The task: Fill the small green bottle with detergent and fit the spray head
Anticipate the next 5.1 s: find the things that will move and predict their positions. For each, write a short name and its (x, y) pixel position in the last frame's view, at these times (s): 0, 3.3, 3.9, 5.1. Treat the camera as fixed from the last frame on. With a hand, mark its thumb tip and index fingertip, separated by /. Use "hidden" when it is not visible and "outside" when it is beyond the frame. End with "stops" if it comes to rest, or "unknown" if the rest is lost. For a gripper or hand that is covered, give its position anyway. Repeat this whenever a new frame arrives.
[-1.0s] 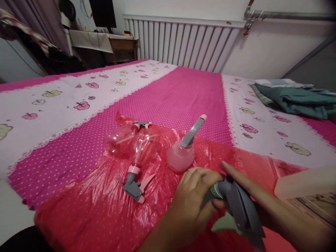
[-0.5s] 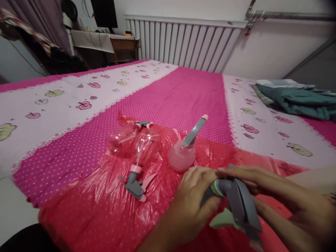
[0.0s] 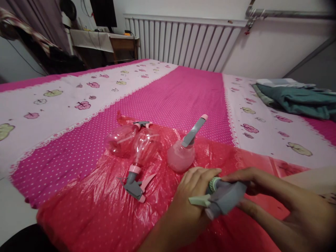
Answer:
grey spray head with green trigger: (225, 197) (223, 181) (226, 184) (220, 185)
left hand: (230, 203)/(225, 178) (225, 200)/(221, 180) (229, 201)/(226, 184) (224, 188)/(225, 183)
right hand: (221, 174)/(216, 169) (227, 182)/(231, 186) (224, 189)/(228, 184) (231, 185)/(212, 180)

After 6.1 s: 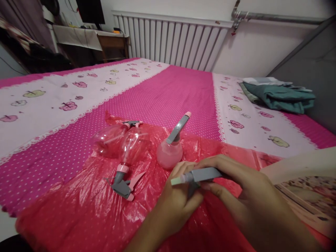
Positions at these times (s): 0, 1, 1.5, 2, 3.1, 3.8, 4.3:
grey spray head with green trigger: (200, 176) (202, 168) (204, 176) (206, 172) (201, 171) (202, 171) (202, 174)
right hand: (209, 178)/(192, 171) (206, 176)/(197, 166) (204, 182)/(199, 176) (196, 182)/(211, 179) (194, 169)/(181, 151) (193, 170)/(183, 155) (190, 173)/(177, 157)

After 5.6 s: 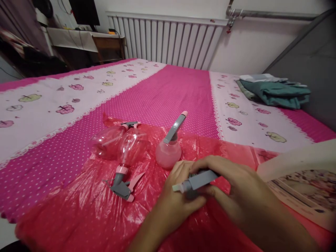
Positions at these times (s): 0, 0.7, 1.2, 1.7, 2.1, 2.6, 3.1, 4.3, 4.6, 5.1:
grey spray head with green trigger: (197, 182) (194, 161) (202, 171) (204, 174) (202, 166) (205, 172) (207, 166) (200, 165) (201, 169) (194, 165)
left hand: (204, 191)/(204, 177) (202, 189)/(204, 174) (201, 191)/(203, 176) (205, 188)/(206, 177) (203, 191)/(204, 176) (204, 189)/(206, 176) (204, 185)/(207, 169) (206, 179)/(205, 166) (208, 188)/(201, 169) (198, 180)/(195, 170)
right hand: (207, 182)/(192, 179) (203, 168)/(190, 144) (200, 176)/(196, 178) (206, 180)/(197, 176) (203, 177)/(201, 176) (206, 180)/(200, 179) (193, 168)/(196, 160) (211, 175)/(199, 169) (212, 179)/(205, 174) (208, 175)/(196, 169)

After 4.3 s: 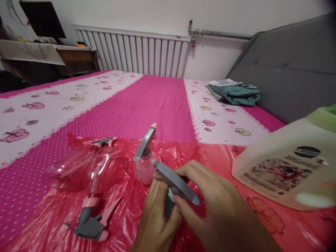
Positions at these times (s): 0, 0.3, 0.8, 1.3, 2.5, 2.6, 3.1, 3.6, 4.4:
grey spray head with green trigger: (175, 182) (175, 186) (167, 184) (172, 190) (178, 176) (179, 177) (183, 177) (183, 180) (185, 178)
left hand: (182, 196)/(183, 180) (187, 206)/(181, 182) (177, 198)/(176, 184) (179, 198)/(178, 181) (181, 199)/(181, 181) (183, 200)/(181, 181) (185, 199)/(179, 178) (182, 198)/(180, 183) (177, 202)/(179, 180)
right hand: (186, 191)/(173, 188) (187, 195)/(178, 193) (182, 192)/(169, 189) (187, 197)/(171, 193) (175, 192)/(176, 186) (176, 193)/(174, 183) (187, 189)/(181, 186) (178, 199)/(183, 190) (178, 198)/(185, 189)

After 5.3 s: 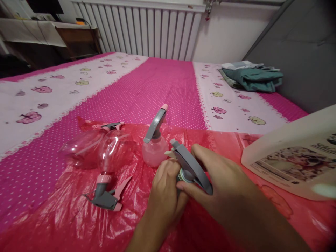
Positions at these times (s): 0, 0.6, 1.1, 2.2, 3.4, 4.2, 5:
grey spray head with green trigger: (190, 165) (189, 166) (194, 170) (188, 170) (190, 169) (198, 169) (204, 181)
left hand: (185, 180)/(186, 162) (190, 184)/(190, 170) (191, 184)/(192, 165) (180, 180)/(189, 162) (186, 178)/(193, 165) (192, 186)/(193, 171) (188, 180)/(195, 164)
right hand: (180, 170)/(186, 161) (210, 152)/(202, 133) (176, 158)/(170, 145) (185, 177)/(181, 166) (189, 171)/(190, 169) (189, 182)/(193, 140) (196, 171)/(181, 151)

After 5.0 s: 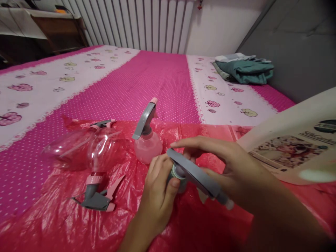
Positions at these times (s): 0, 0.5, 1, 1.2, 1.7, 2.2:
grey spray head with green trigger: (195, 176) (194, 176) (181, 181) (178, 179) (171, 174) (167, 176)
left hand: (180, 176)/(187, 160) (176, 175)/(183, 157) (176, 174)/(174, 148) (181, 177)/(177, 148) (180, 175)/(183, 161) (182, 175)/(186, 162)
right hand: (188, 167)/(171, 147) (180, 170)/(159, 153) (184, 170)/(173, 156) (183, 171)/(178, 161) (180, 170)/(185, 167) (174, 178)/(163, 154)

